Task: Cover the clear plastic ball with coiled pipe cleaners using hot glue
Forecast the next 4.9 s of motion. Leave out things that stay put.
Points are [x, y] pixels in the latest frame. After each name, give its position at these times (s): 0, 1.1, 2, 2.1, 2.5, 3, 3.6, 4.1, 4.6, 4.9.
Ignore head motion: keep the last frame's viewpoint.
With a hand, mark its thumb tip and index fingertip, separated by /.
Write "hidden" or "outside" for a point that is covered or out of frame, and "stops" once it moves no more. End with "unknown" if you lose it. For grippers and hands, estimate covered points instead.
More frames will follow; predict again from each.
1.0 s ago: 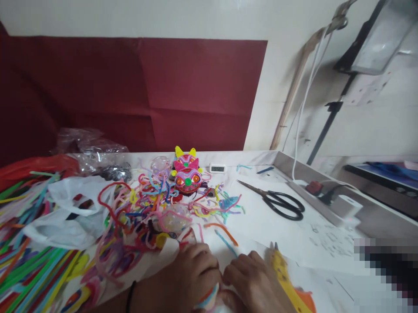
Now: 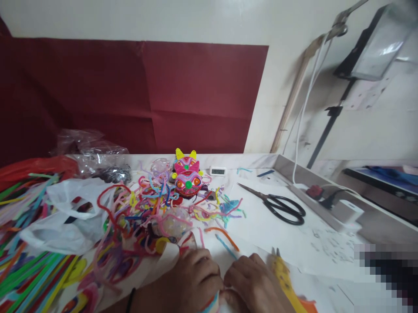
clear plastic ball with coiled pipe cleaners: [212, 304] [216, 294] [211, 302] [210, 306] [211, 301] [212, 302] [212, 303] [210, 305] stops
left hand: [221, 293]/[221, 293] [226, 293]/[220, 285] outside/[224, 306] outside/[224, 306] outside/[228, 293] outside/[231, 272] outside/[233, 272] outside/[232, 273] outside/[231, 280] outside/[230, 282]
right hand: [222, 287]/[226, 290] [222, 284]/[227, 290] [228, 294]/[225, 296] [231, 298]/[225, 295] [228, 293]/[226, 290] [220, 291]/[220, 295] [225, 288]/[220, 296] [227, 290]/[224, 298] [228, 289]/[226, 300] [233, 291]/[224, 302]

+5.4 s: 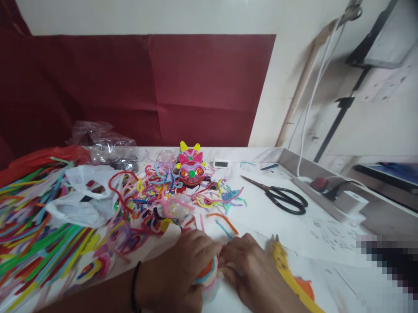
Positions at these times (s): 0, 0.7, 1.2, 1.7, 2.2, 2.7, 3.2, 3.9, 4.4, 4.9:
clear plastic ball with coiled pipe cleaners: [207, 274] [208, 273] [208, 276] [207, 279] [206, 265] [205, 263] [201, 259] [200, 269] [203, 274] [200, 274]
pink pipe cleaner: [219, 265] [220, 264] [220, 266] [220, 265] [219, 260] [219, 256] [217, 260] [212, 270] [213, 270] [217, 262]
left hand: [190, 294]/[223, 262] [200, 285]/[225, 257] [204, 287]/[228, 255] [214, 284]/[230, 254] [211, 282]/[224, 239] [208, 279]/[221, 256] [203, 279]/[216, 247] [210, 289]/[218, 264] [210, 281]/[216, 269] [202, 282]/[212, 269]
right hand: [220, 266]/[219, 275] [230, 269]/[223, 273] [230, 270]/[224, 274] [229, 270]/[223, 271] [233, 270]/[224, 272] [224, 263]/[222, 265] [214, 269]/[213, 240] [207, 277]/[213, 259] [210, 274]/[211, 261] [215, 269]/[209, 257]

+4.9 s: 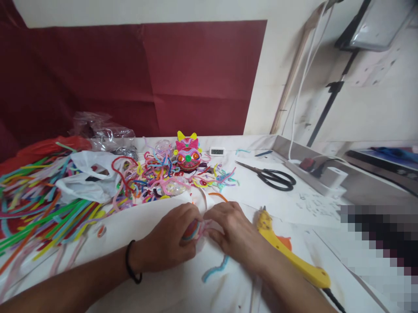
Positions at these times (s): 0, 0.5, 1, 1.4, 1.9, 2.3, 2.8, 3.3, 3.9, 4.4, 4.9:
clear plastic ball with coiled pipe cleaners: [193, 232] [188, 232] [186, 229] [182, 228] [183, 232] stops
yellow hot glue gun: [282, 247] [282, 247] [282, 247] [282, 247] [282, 247] [282, 247] [282, 247] [275, 241] [298, 254] [238, 289] [232, 285]
pink pipe cleaner: [208, 225] [206, 228] [205, 234] [203, 234] [201, 235] [202, 235] [207, 235] [212, 230] [208, 233] [209, 231] [209, 235]
left hand: [194, 238]/[203, 228] [192, 243]/[205, 216] [184, 250]/[194, 213] [177, 252]/[193, 214] [178, 256]/[198, 217] [182, 250]/[199, 217] [180, 247]/[196, 219] [178, 239]/[195, 216] [180, 244]/[194, 219] stops
right hand: [206, 230]/[201, 222] [205, 233]/[202, 227] [204, 240]/[202, 226] [208, 238]/[205, 231] [211, 233]/[210, 242] [210, 233]/[214, 245] [213, 237]/[208, 222] [298, 270]/[267, 240] [294, 269]/[287, 246] [223, 304]/[217, 293] [216, 300]/[212, 291]

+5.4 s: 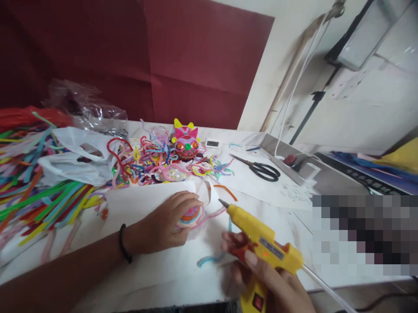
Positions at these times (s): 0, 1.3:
pink pipe cleaner: [210, 217] [208, 227]

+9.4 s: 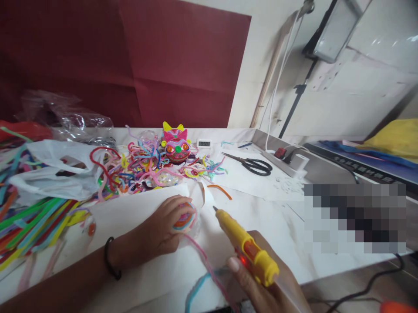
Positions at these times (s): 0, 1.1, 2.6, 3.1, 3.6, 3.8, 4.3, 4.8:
clear plastic ball with coiled pipe cleaners: [185, 220] [185, 221] [185, 223] [185, 223] [184, 223] [184, 220] [184, 221] [178, 225]
yellow hot glue gun: [247, 248] [269, 220] stops
pink pipe cleaner: [206, 259] [208, 266] [198, 214] [196, 212] [195, 211] [195, 209] [194, 207] [192, 214]
left hand: [184, 234]/[195, 214] [186, 237]/[195, 214] [181, 234]/[194, 213] [180, 234]/[195, 215] [182, 232]/[197, 218] [183, 231]/[198, 214] [194, 228]/[197, 218] [187, 230]/[193, 217]
right hand: [232, 252]/[237, 255] [227, 257]/[221, 241] [205, 220]/[200, 217] [206, 216]/[200, 219] [200, 218]/[199, 214] [196, 221]/[199, 213] [196, 220]/[200, 215] [197, 221]/[194, 222]

